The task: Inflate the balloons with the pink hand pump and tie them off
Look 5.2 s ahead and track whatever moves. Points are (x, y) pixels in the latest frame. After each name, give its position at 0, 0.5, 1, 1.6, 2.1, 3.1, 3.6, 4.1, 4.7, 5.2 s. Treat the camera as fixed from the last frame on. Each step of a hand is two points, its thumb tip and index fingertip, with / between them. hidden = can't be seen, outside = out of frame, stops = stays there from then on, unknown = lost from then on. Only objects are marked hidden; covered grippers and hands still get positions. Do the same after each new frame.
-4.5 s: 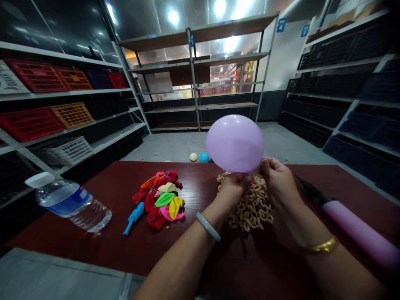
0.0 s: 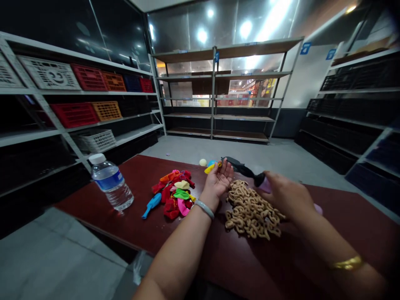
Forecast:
yellow balloon: (211, 168) (216, 170) (226, 171) (223, 171) (212, 176) (197, 163) (201, 164) (215, 168) (190, 161) (214, 169)
pink hand pump: (267, 184) (265, 191) (271, 191) (267, 193) (260, 197) (268, 193) (269, 194) (258, 197) (272, 191) (263, 196)
left hand: (218, 163)/(221, 163) (226, 164)/(227, 165) (241, 170)/(241, 170) (231, 165)/(239, 166) (227, 164)/(227, 178) (206, 155)/(215, 160) (209, 157)/(213, 171) (231, 164)/(234, 181) (205, 153)/(207, 168) (234, 164)/(239, 183)
right hand: (260, 188)/(266, 174) (254, 193)/(259, 181) (256, 194)/(261, 184) (253, 194)/(257, 183) (247, 200)/(248, 184) (261, 199)/(260, 184) (262, 199)/(260, 185) (248, 199)/(251, 186) (263, 194)/(265, 182) (253, 198)/(256, 188)

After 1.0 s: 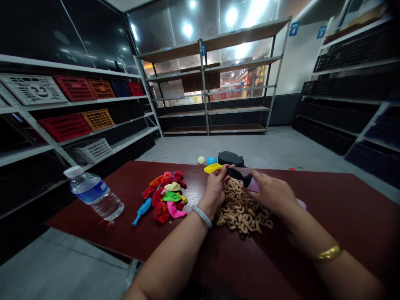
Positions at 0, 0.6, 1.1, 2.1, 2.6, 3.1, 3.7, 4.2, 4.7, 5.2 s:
yellow balloon: (212, 168) (209, 169) (198, 175) (182, 164) (185, 164) (199, 167) (172, 163) (197, 168) (169, 162) (190, 168)
pink hand pump: (256, 185) (251, 187) (244, 193) (254, 187) (255, 188) (242, 193) (258, 184) (247, 192) (255, 186) (248, 192)
left hand: (227, 166)/(228, 166) (216, 162)/(225, 162) (212, 161)/(213, 176) (190, 155)/(200, 158) (194, 157)/(198, 170) (214, 161)/(219, 178) (187, 153)/(191, 168) (215, 162)/(223, 180) (189, 155)/(192, 168) (207, 160)/(215, 175)
right hand: (246, 188)/(250, 177) (242, 189)/(245, 176) (236, 195)/(237, 179) (251, 192)/(249, 177) (251, 193)/(250, 179) (237, 195)/(240, 181) (253, 187)/(254, 175) (241, 193)/(244, 183) (250, 190)/(250, 178) (242, 193)/(245, 181)

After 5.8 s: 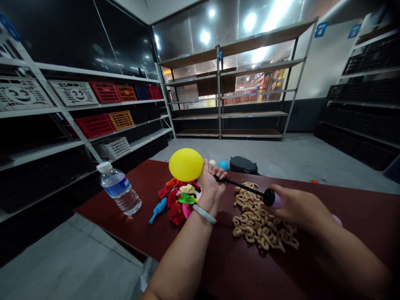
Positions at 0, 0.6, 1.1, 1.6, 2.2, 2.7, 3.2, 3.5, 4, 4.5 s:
yellow balloon: (186, 165) (210, 173) (190, 165) (193, 169) (198, 168) (189, 169) (208, 170) (188, 165) (195, 169) (206, 168)
pink hand pump: (277, 200) (269, 207) (273, 197) (276, 199) (271, 200) (282, 198) (272, 203) (275, 199) (281, 199) (270, 202)
left hand: (207, 157)/(212, 173) (232, 168)/(237, 187) (212, 159)/(219, 175) (216, 162)/(220, 177) (219, 162)/(226, 178) (211, 161)/(217, 176) (238, 169)/(241, 187) (212, 159)/(217, 175) (220, 163)/(224, 178) (230, 165)/(235, 183)
right hand: (266, 204)/(268, 192) (259, 208)/(263, 197) (261, 199)/(262, 181) (267, 200)/(268, 185) (260, 201)/(262, 186) (273, 199)/(277, 185) (261, 204)/(264, 191) (264, 202)/(268, 189) (271, 200)/(276, 189) (260, 203)/(264, 192)

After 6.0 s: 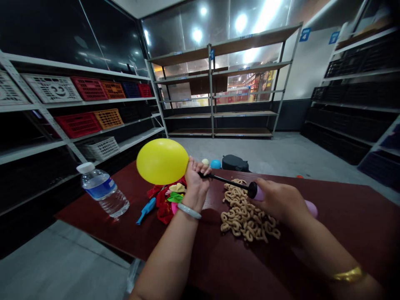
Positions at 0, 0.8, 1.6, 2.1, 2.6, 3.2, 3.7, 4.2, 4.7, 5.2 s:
yellow balloon: (162, 162) (191, 167) (174, 165) (192, 165) (157, 159) (188, 166) (168, 157) (178, 162) (188, 163) (157, 160)
pink hand pump: (260, 193) (254, 197) (262, 195) (255, 198) (265, 192) (257, 197) (263, 192) (262, 195) (256, 197) (269, 191)
left hand: (194, 156)/(196, 170) (224, 168)/(227, 184) (204, 159)/(208, 175) (219, 166)/(227, 183) (193, 154)/(197, 168) (221, 167)/(230, 184) (201, 156)/(206, 170) (210, 160)/(216, 175) (219, 164)/(228, 182) (192, 154)/(199, 170)
right hand: (250, 196)/(256, 186) (245, 199)/(248, 188) (253, 196)/(257, 185) (245, 199)/(250, 189) (255, 193)/(258, 181) (246, 198)/(250, 185) (252, 195)/(255, 181) (252, 196)/(256, 182) (244, 199)/(247, 184) (257, 192)/(261, 178)

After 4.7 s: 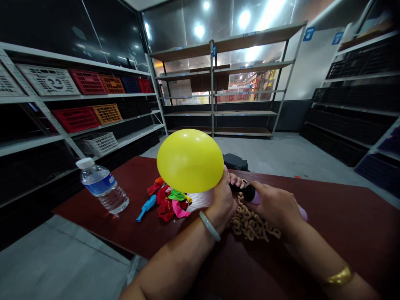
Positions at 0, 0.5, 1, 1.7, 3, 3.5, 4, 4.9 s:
yellow balloon: (190, 161) (159, 157) (190, 162) (180, 160) (272, 151) (291, 145) (283, 144) (249, 146)
pink hand pump: (258, 197) (271, 190) (258, 197) (282, 187) (337, 216) stops
left hand: (222, 163)/(230, 181) (194, 152)/(201, 168) (223, 164)/(230, 181) (211, 159)/(215, 167) (268, 194)/(262, 212) (263, 182)/(261, 193) (246, 173)/(244, 182) (237, 169)/(236, 173)
right hand: (246, 198)/(249, 183) (259, 191)/(263, 177) (245, 198)/(250, 181) (266, 184)/(269, 175) (255, 187)/(251, 173) (269, 177)/(269, 174) (252, 191)/(249, 188) (298, 165)/(302, 172)

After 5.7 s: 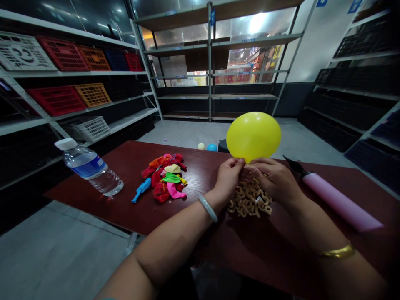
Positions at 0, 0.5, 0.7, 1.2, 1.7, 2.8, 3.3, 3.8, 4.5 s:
yellow balloon: (254, 137) (252, 132) (245, 129) (242, 121) (251, 122) (246, 131) (243, 132) (244, 131) (246, 123)
piece of tan string: (249, 167) (245, 161) (218, 139) (239, 158) (235, 160) (244, 161) (245, 163) (248, 164) (244, 163)
left hand: (248, 159)/(247, 164) (243, 158)/(243, 163) (240, 157)/(238, 163) (242, 155)/(236, 158) (239, 153)/(236, 159) (243, 160)/(247, 165) (246, 158)/(251, 162) (247, 160)/(251, 161) (246, 157)/(250, 158)
right hand: (251, 169)/(244, 172) (250, 159)/(247, 156) (226, 140)/(222, 131) (236, 158)/(234, 159) (241, 159)/(243, 161) (246, 159)/(248, 161) (248, 159)/(251, 161) (252, 159)/(254, 160) (248, 159)/(251, 157)

